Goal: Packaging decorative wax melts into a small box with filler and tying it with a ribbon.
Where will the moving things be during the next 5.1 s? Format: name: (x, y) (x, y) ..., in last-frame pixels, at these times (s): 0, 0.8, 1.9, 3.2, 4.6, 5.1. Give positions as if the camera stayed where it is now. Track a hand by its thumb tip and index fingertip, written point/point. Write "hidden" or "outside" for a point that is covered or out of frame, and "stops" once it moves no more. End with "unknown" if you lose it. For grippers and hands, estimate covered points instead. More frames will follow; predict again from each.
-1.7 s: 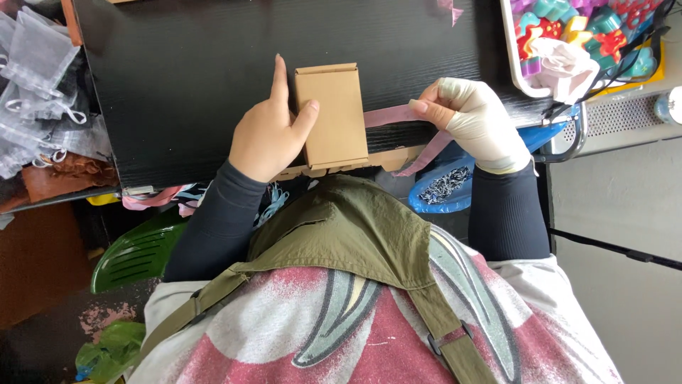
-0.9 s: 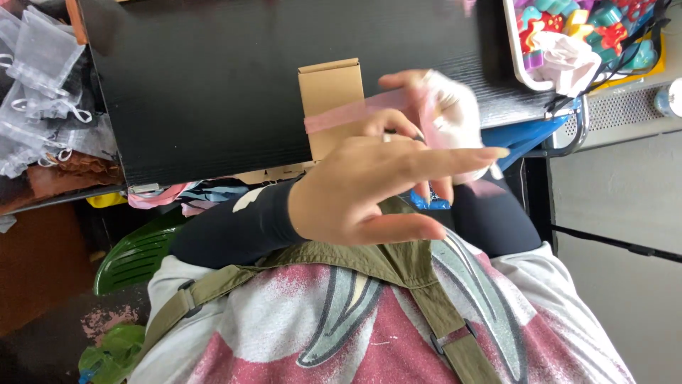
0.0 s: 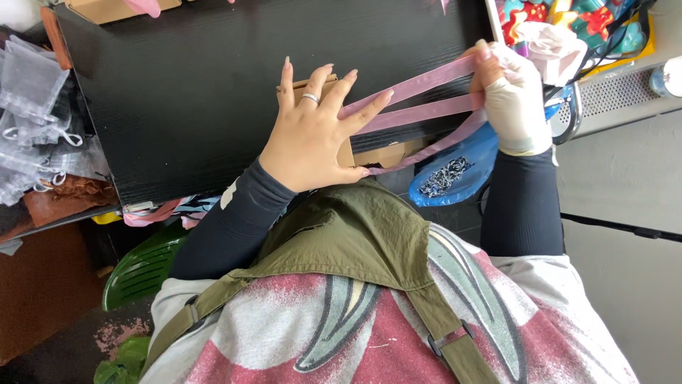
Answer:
small brown cardboard box: (325, 123) (319, 118) (326, 117) (347, 120) (377, 133) (451, 100)
pink sheer ribbon: (426, 105) (404, 124) (379, 156) (347, 122) (376, 141) (422, 122)
left hand: (367, 173)/(391, 93) (382, 161)/(363, 61) (366, 121)/(378, 73) (321, 117)/(316, 63) (304, 141)/(313, 123) (346, 169)/(358, 170)
right hand: (480, 51)/(460, 69) (488, 120)/(506, 80) (433, 198)/(433, 162) (371, 94)/(381, 91) (422, 134)/(419, 149) (428, 130)/(399, 131)

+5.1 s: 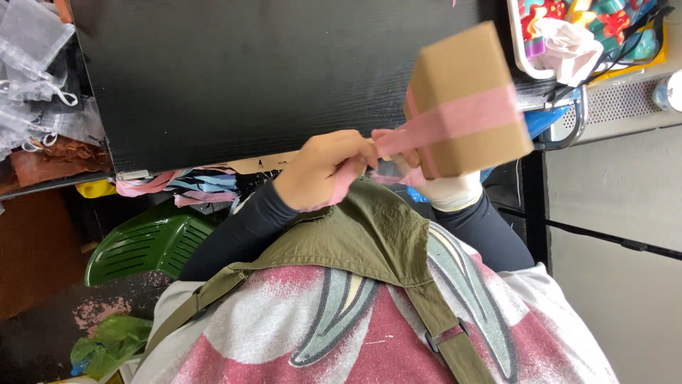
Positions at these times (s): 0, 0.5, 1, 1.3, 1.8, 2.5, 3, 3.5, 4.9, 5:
small brown cardboard box: (467, 101) (425, 82) (347, 127) (336, 118) (336, 116) (346, 111) (345, 113) (344, 116) (359, 117) (359, 117)
pink sheer ribbon: (437, 121) (421, 100) (350, 145) (343, 134) (344, 130) (352, 114) (365, 117) (346, 116) (376, 94) (373, 94)
left hand: (357, 161)/(369, 163) (349, 163)/(376, 146) (334, 147)/(311, 98) (326, 132)/(304, 89) (329, 132)/(297, 82) (338, 112)/(290, 59) (369, 174)/(367, 121) (225, 41)/(220, 16) (365, 114)/(353, 117) (364, 110)/(352, 115)
right hand: (440, 130)/(411, 129) (461, 116)/(428, 121) (392, 138)/(398, 153) (383, 130)/(394, 133) (380, 125)/(405, 130) (383, 90)/(401, 101) (386, 88)/(397, 103) (388, 85)/(399, 102) (413, 75)/(437, 57) (395, 118)/(413, 108)

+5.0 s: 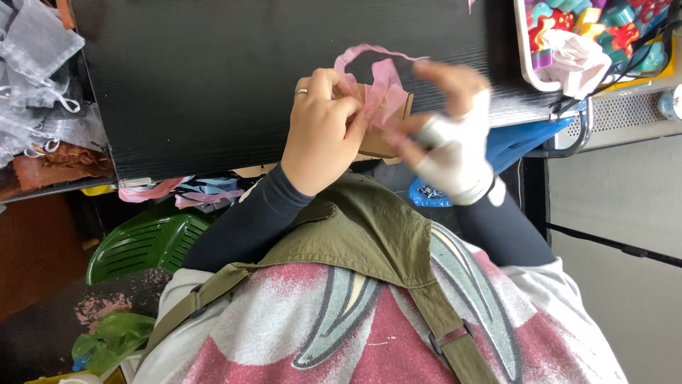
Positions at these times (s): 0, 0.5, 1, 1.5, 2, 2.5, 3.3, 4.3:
small brown cardboard box: (364, 119) (366, 115) (363, 100) (348, 105) (347, 107) (347, 107) (346, 116) (356, 112)
pink sheer ribbon: (378, 96) (374, 102) (377, 96) (356, 113) (346, 110) (351, 114) (350, 119) (363, 120)
left hand: (368, 112)/(356, 117) (369, 110)/(358, 115) (372, 94)/(353, 98) (346, 143)/(345, 96) (336, 132)/(307, 135) (305, 126)/(295, 136) (352, 124)/(360, 107) (354, 120)/(344, 109)
right hand: (400, 120)/(418, 112) (371, 132)/(378, 115) (452, 232)/(454, 214) (382, 162)/(393, 162) (367, 115)/(383, 77) (395, 105)/(377, 95) (384, 125)/(363, 120) (391, 105)/(407, 105)

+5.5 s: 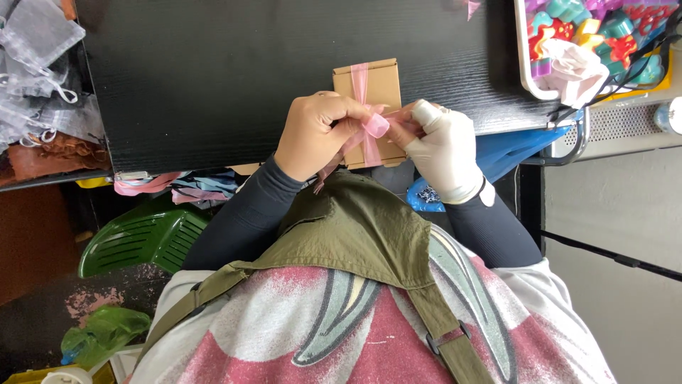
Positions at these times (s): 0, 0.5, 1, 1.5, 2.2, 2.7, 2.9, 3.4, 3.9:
small brown cardboard box: (370, 113) (372, 117) (371, 116) (373, 108) (367, 112) (372, 114) (371, 113) (371, 111) (440, 36)
pink sheer ribbon: (372, 124) (374, 121) (375, 117) (370, 118) (369, 122) (375, 123) (375, 121) (375, 118) (457, 31)
left hand: (367, 121)/(373, 118) (374, 118)/(374, 111) (371, 121)/(363, 104) (325, 116)/(298, 96) (332, 128)/(310, 78) (338, 145)/(333, 124) (338, 141)/(333, 138) (349, 144)/(341, 145) (276, 103)/(270, 104)
right hand: (384, 125)/(396, 119) (388, 115)/(417, 96) (377, 138)/(394, 97) (413, 112)/(429, 113) (409, 107)/(424, 109) (417, 98)/(433, 99) (417, 93)/(429, 95) (409, 107)/(429, 80) (447, 78)/(439, 53)

